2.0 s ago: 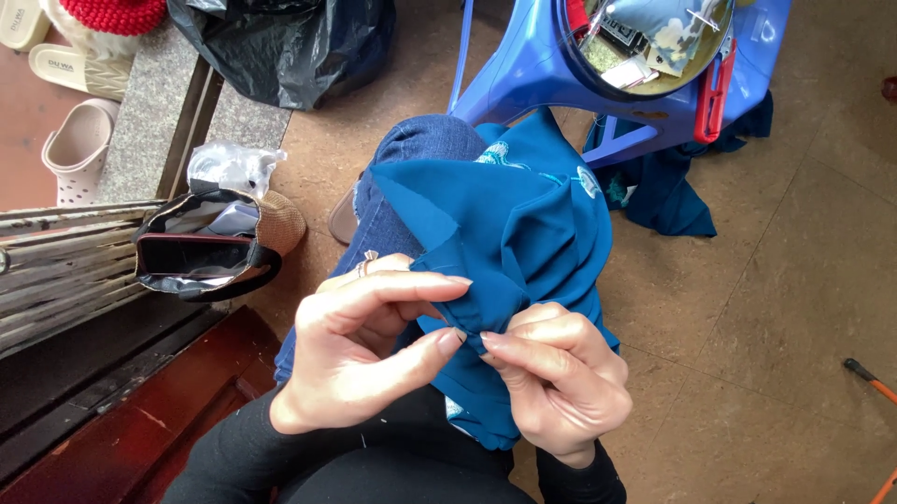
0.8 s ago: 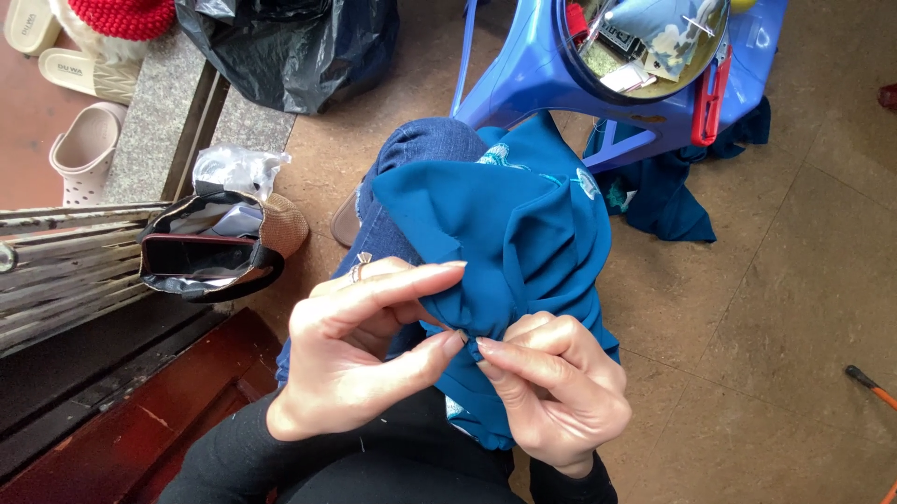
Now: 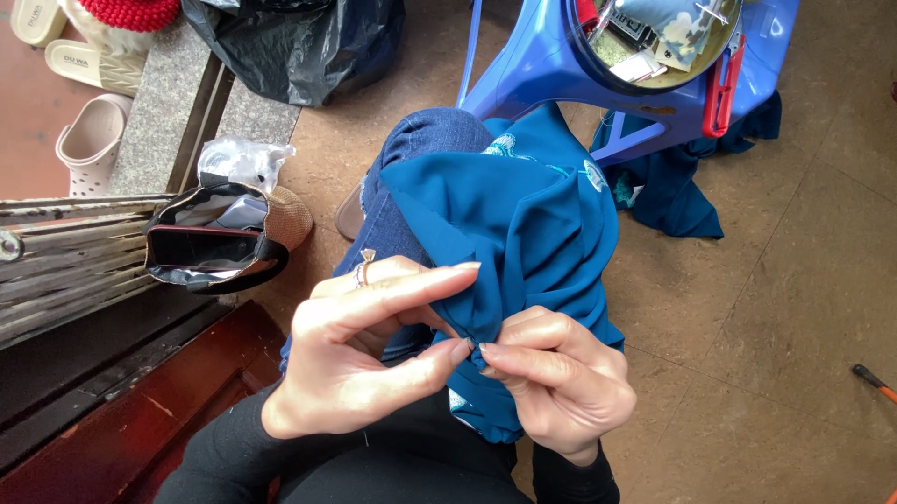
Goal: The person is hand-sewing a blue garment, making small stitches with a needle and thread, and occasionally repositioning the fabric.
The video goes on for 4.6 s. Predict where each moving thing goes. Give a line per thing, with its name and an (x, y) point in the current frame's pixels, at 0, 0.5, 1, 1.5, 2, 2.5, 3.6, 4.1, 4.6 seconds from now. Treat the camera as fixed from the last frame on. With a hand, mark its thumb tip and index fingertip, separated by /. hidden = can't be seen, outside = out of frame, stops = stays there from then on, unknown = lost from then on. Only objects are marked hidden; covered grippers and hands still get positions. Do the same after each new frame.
sewing needle with pale thread: (476, 346) (480, 339) (484, 322) (472, 323) (468, 331) (468, 340) (470, 360) (469, 370) (468, 311)
left hand: (471, 348)/(467, 272) (472, 340)/(473, 265) (468, 323)/(458, 288) (461, 322)/(456, 275) (458, 328)/(450, 280) (461, 339)/(456, 294) (458, 357)/(460, 309) (460, 368)/(468, 327) (464, 322)/(454, 261)
right hand: (488, 362)/(487, 353) (491, 343)/(493, 345) (498, 332)/(491, 321) (492, 338)/(483, 327) (489, 351)/(483, 337) (482, 354)/(479, 347) (486, 363)/(483, 365) (497, 361)/(483, 375) (483, 319)/(474, 310)

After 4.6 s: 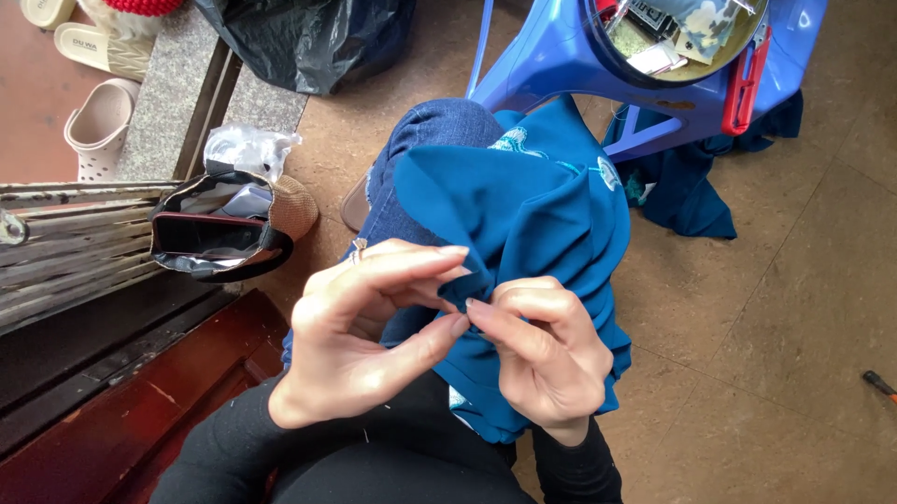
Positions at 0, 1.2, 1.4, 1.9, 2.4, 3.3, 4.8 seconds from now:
teal-blue embroidered garment: (524, 249) (528, 242) (527, 245) (530, 241) (536, 253) (552, 271) (502, 239)
sewing needle with pale thread: (469, 311) (473, 304) (475, 313) (501, 307) (523, 274) (710, 179) outside
left hand: (465, 322)/(456, 259) (457, 303)/(441, 231) (463, 307)/(454, 228) (492, 320)/(494, 297) (505, 301)/(509, 298) (524, 267)/(531, 220) (360, 202)/(281, 132)
right hand: (485, 319)/(476, 310) (491, 311)/(487, 312) (491, 315)/(488, 318) (500, 306)/(507, 302) (535, 278)/(538, 268) (770, 157)/(747, 166) outside

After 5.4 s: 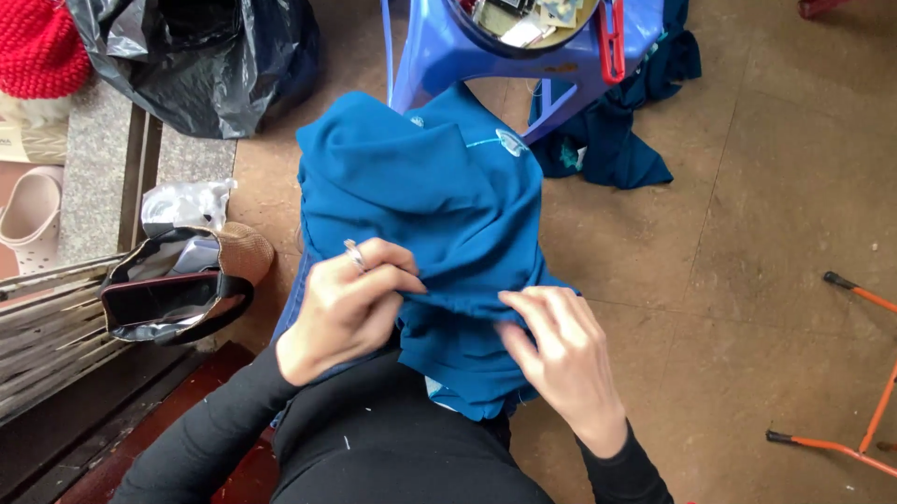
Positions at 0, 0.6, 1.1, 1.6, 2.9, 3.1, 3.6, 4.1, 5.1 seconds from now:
teal-blue embroidered garment: (435, 252) (443, 244) (444, 234) (448, 236) (433, 244) (431, 243) (425, 262) (436, 258) (436, 258)
sewing needle with pale thread: hidden hidden (521, 249) (537, 269) (759, 274) (757, 237) hidden hidden hidden
left hand: (381, 277)/(413, 291) (516, 282)/(513, 276) (519, 260)/(517, 257) (473, 270)/(471, 268) (548, 284)/(557, 213) (519, 269)/(546, 246) (371, 348)/(396, 331) (406, 366)/(444, 281) outside
right hand: (503, 326)/(506, 295) (560, 270)/(548, 298) (525, 243)/(524, 240) (593, 271)/(595, 289) (893, 269)/(863, 264) (895, 270)/(867, 260) unknown

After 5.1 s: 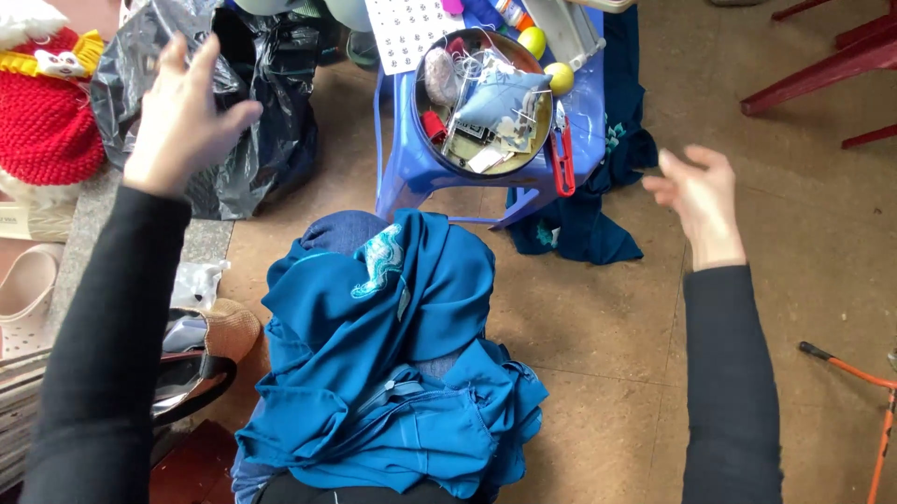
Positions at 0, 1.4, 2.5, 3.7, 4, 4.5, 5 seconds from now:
teal-blue embroidered garment: (397, 350) (398, 365) (389, 373) (390, 358) (382, 363) (371, 375) (372, 375)
left hand: (255, 106)/(216, 38) (364, 402)/(382, 391) (339, 438)/(352, 419) (193, 325)/(199, 314) (245, 401)/(264, 389) (299, 424)/(300, 426) outside/(3, 436)
right hand: (665, 155)/(686, 149) (471, 463)/(486, 431) (354, 428)/(350, 414) (564, 373)/(553, 373) (338, 435)/(343, 367) (487, 388)/(480, 377) (624, 372)/(606, 361)

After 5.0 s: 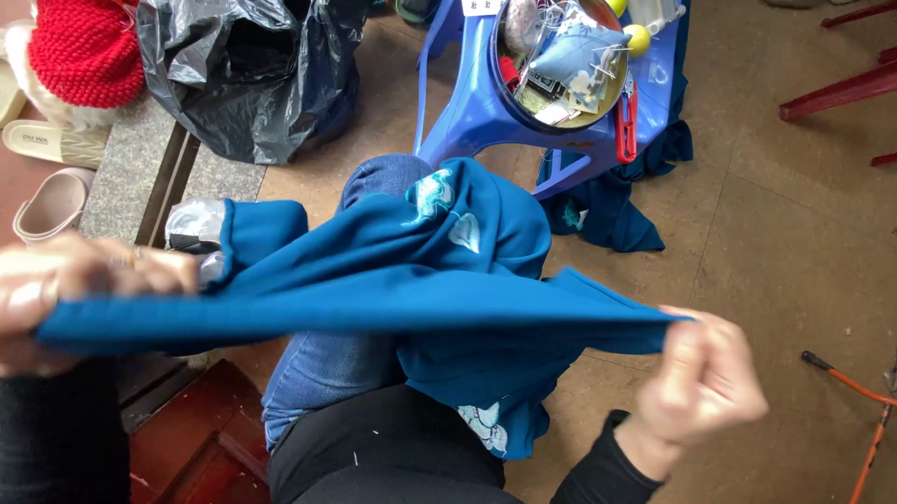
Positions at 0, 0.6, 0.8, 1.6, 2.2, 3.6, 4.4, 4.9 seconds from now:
teal-blue embroidered garment: (448, 297) (471, 288) (469, 287) (463, 274) (475, 292) (474, 290) (467, 284) (470, 282)
left hand: (80, 283)/(95, 310) (174, 125)/(152, 181) (373, 197)/(346, 148) (580, 333)/(562, 322) (288, 196)/(281, 189) (337, 230)/(332, 221) (250, 155)/(247, 159) (255, 165)/(256, 160)
right hand: (688, 324)/(667, 314) (603, 275)/(589, 288) (537, 283)/(533, 287) (585, 328)/(586, 334) (680, 346)/(675, 358) (675, 311)/(661, 330) (725, 308)/(702, 333) (730, 304)/(704, 335)

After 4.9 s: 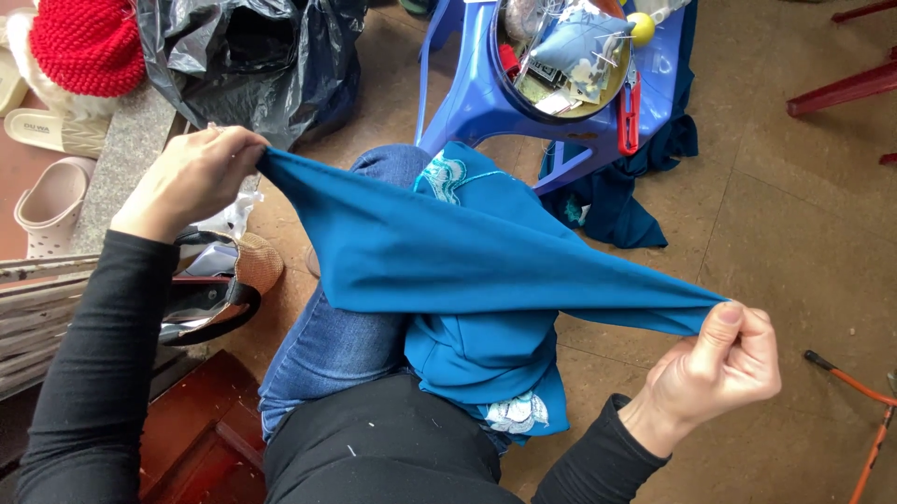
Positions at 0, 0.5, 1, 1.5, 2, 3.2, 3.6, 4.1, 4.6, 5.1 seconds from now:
teal-blue embroidered garment: (469, 273) (489, 267) (472, 274) (476, 262) (481, 270) (449, 258) (471, 268) (469, 283) (478, 270) (482, 271)
left hand: (255, 152)/(256, 148) (436, 331)/(448, 289) (448, 228)/(458, 165) (490, 289)/(490, 264) (510, 319)/(510, 318) (319, 213)/(340, 198) (252, 157)/(272, 148) (225, 134)/(232, 131) (360, 264)/(376, 249) (426, 241)/(429, 233)
right hand: (734, 297)/(707, 329) (469, 310)/(483, 297) (545, 327)/(553, 338) (553, 322)/(548, 324) (574, 348)/(572, 358) (512, 290)/(504, 288) (689, 369)/(679, 364) (730, 398)/(724, 378) (392, 267)/(382, 250) (530, 278)/(522, 279)

